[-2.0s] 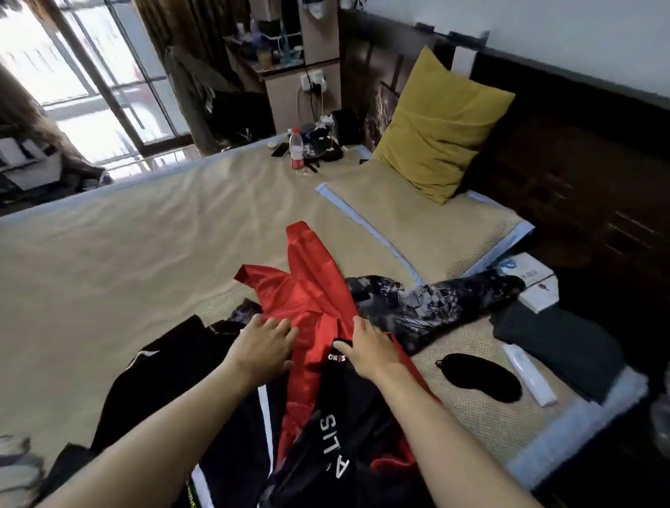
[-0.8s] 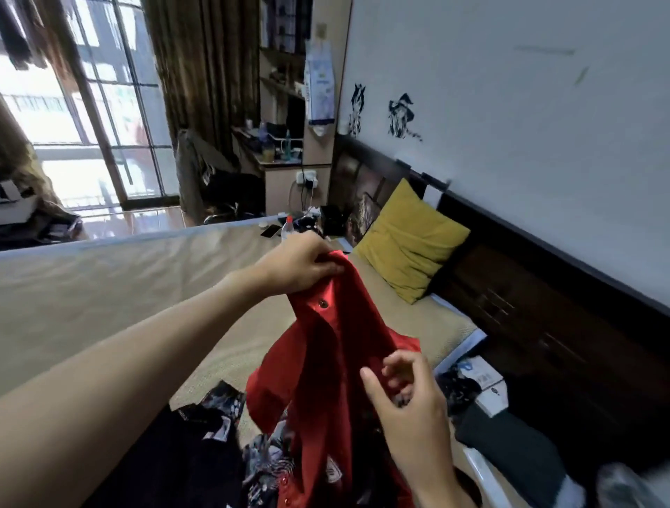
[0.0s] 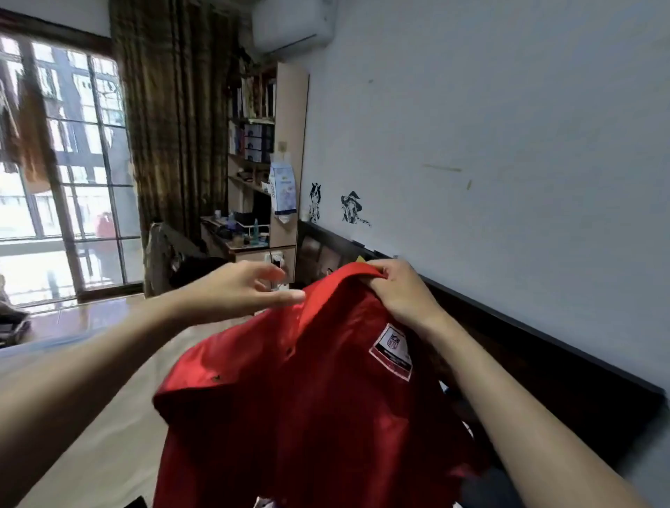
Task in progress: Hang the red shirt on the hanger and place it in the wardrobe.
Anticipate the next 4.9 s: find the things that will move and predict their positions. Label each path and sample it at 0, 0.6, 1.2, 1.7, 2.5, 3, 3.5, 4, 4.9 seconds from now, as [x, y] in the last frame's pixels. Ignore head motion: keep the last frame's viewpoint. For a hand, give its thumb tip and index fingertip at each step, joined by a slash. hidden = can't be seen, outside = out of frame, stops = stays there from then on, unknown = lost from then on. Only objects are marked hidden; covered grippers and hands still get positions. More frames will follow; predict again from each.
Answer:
red satin shirt: [314, 398] [405, 414] outside outside hidden hidden hidden hidden hidden
left hand: [300, 296]/[284, 290] [372, 286]/[378, 301] outside/[650, 280] outside unknown
right hand: [359, 276]/[352, 288] [439, 289]/[448, 294] outside unknown

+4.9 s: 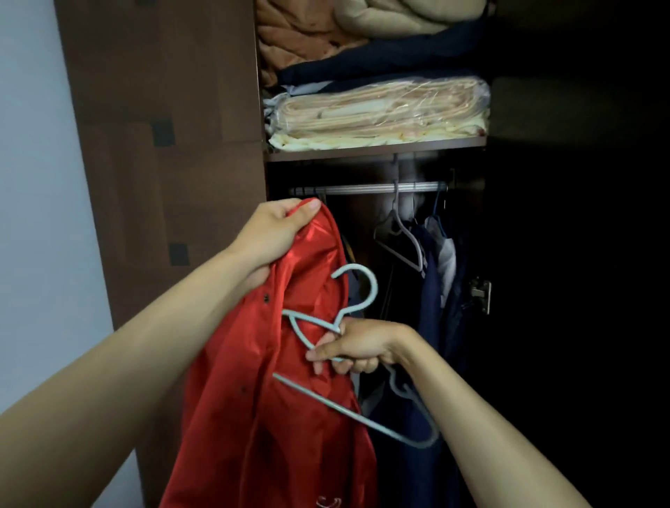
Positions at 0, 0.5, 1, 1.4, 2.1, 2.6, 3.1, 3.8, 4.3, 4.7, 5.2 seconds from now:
red satin shirt: [277, 382] [232, 399] [148, 351] [145, 367] [269, 390] [310, 389] [262, 403] [259, 423] [255, 427] [255, 402] [266, 414]
pale blue plastic hanger: [340, 361] [336, 346] [282, 266] [229, 249] [272, 286] [316, 224] [308, 230] [326, 271] [320, 276] [335, 285] [296, 305]
left hand: [315, 202]/[316, 219] [275, 283]/[246, 280] [205, 192]/[180, 205] [132, 192]/[113, 216] [222, 276]/[200, 279] [255, 274]/[255, 284] [236, 268]/[231, 291] [226, 280]/[243, 298] [218, 290]/[232, 315] [218, 286]/[219, 290] [266, 325]/[247, 346]
right hand: [307, 359]/[318, 376] [306, 338]/[320, 349] [240, 408]/[289, 365] [260, 368]/[263, 384] [293, 278]/[286, 271] [246, 339]/[240, 317] [226, 349]/[236, 344] [220, 325]/[229, 316] [217, 333]/[231, 317] [324, 274]/[327, 295] [257, 234]/[284, 261]

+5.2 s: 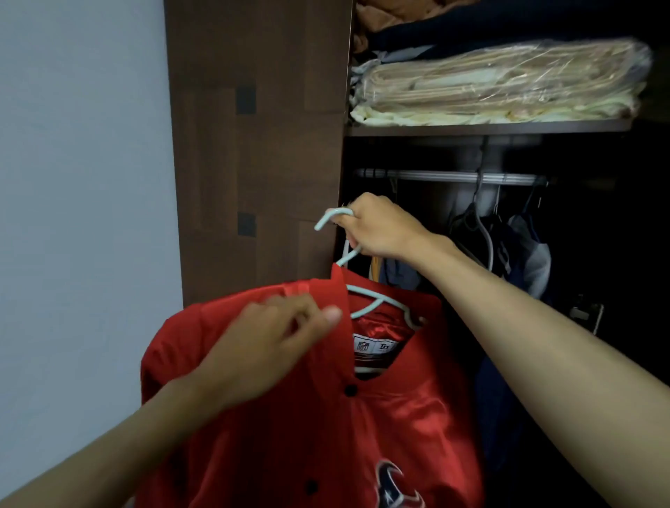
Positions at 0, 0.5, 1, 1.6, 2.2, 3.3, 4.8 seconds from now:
red satin shirt: [319, 403] [328, 412] [349, 416] [375, 410] [455, 397] [419, 282] [383, 355]
pale blue plastic hanger: [361, 293] [367, 279] [368, 283] [408, 306] [503, 265] [452, 176] hidden
left hand: [335, 313]/[310, 330] [268, 267]/[278, 278] [326, 292]/[331, 292] [368, 286]/[368, 286] [402, 263]/[395, 256] [427, 216]/[421, 217] [106, 433]/[99, 430]
right hand: [330, 212]/[356, 244] [368, 204]/[394, 241] [358, 206]/[386, 235] [426, 360]/[408, 362] [483, 314]/[461, 326] [430, 211]/[432, 205] [147, 421]/[151, 407]

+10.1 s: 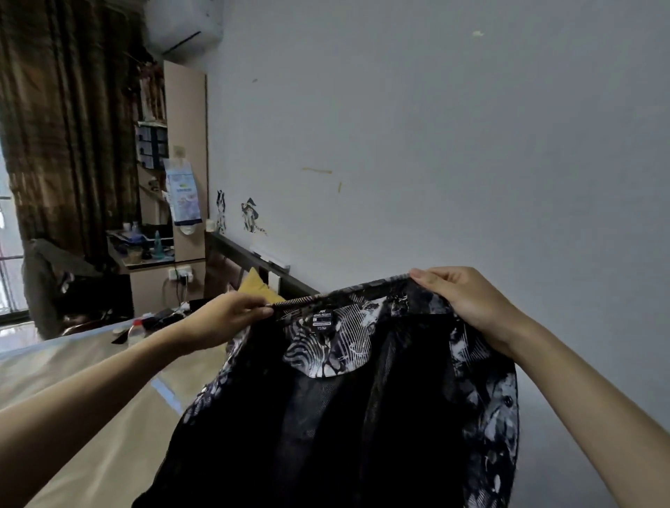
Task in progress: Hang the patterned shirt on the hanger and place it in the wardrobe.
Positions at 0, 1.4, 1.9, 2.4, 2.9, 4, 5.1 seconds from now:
black and grey patterned shirt: [351, 403] outside hidden hidden hidden hidden hidden
left hand: [280, 306]/[264, 323] outside unknown

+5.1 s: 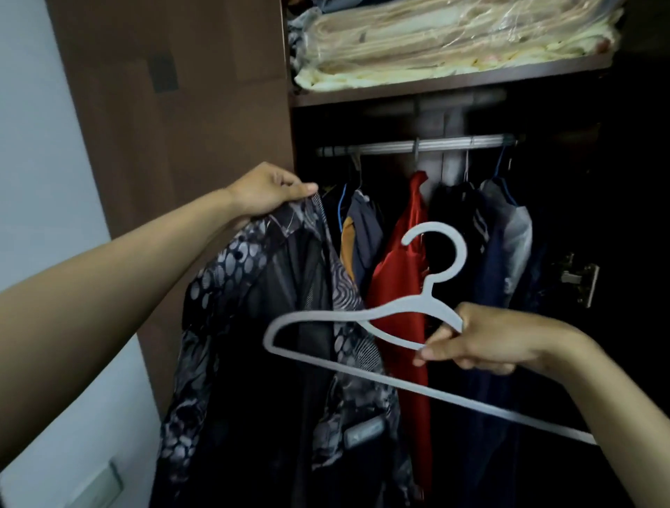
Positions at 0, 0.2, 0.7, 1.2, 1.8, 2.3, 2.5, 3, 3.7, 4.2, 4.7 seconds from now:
black and grey patterned shirt: [277, 361] [284, 374] [284, 384] [256, 395] [227, 358] [235, 361] [234, 371] [295, 373] [340, 384] [323, 391] [324, 394]
white plastic hanger: [419, 335] [424, 344] [394, 321] [385, 312] [351, 209] [330, 209] [302, 231] [319, 254] [345, 230] [340, 247] [350, 253]
left hand: [318, 186]/[304, 206] [320, 181]/[313, 197] [339, 166]/[329, 189] [347, 220]/[313, 244] [274, 152]/[231, 177] [238, 153]/[219, 187] [213, 173]/[185, 201] [279, 234]/[244, 249] [319, 246]/[295, 260] [290, 284]/[298, 247] [310, 270]/[303, 258]
right hand: [421, 355]/[418, 365] [435, 353]/[438, 367] [387, 336]/[386, 344] [353, 307]/[342, 316] [319, 368]/[340, 354] [325, 386]/[332, 382] [368, 345]/[383, 345] [359, 228]/[367, 241] [341, 352]/[332, 339] [387, 311]/[391, 301] [322, 359]/[282, 333]

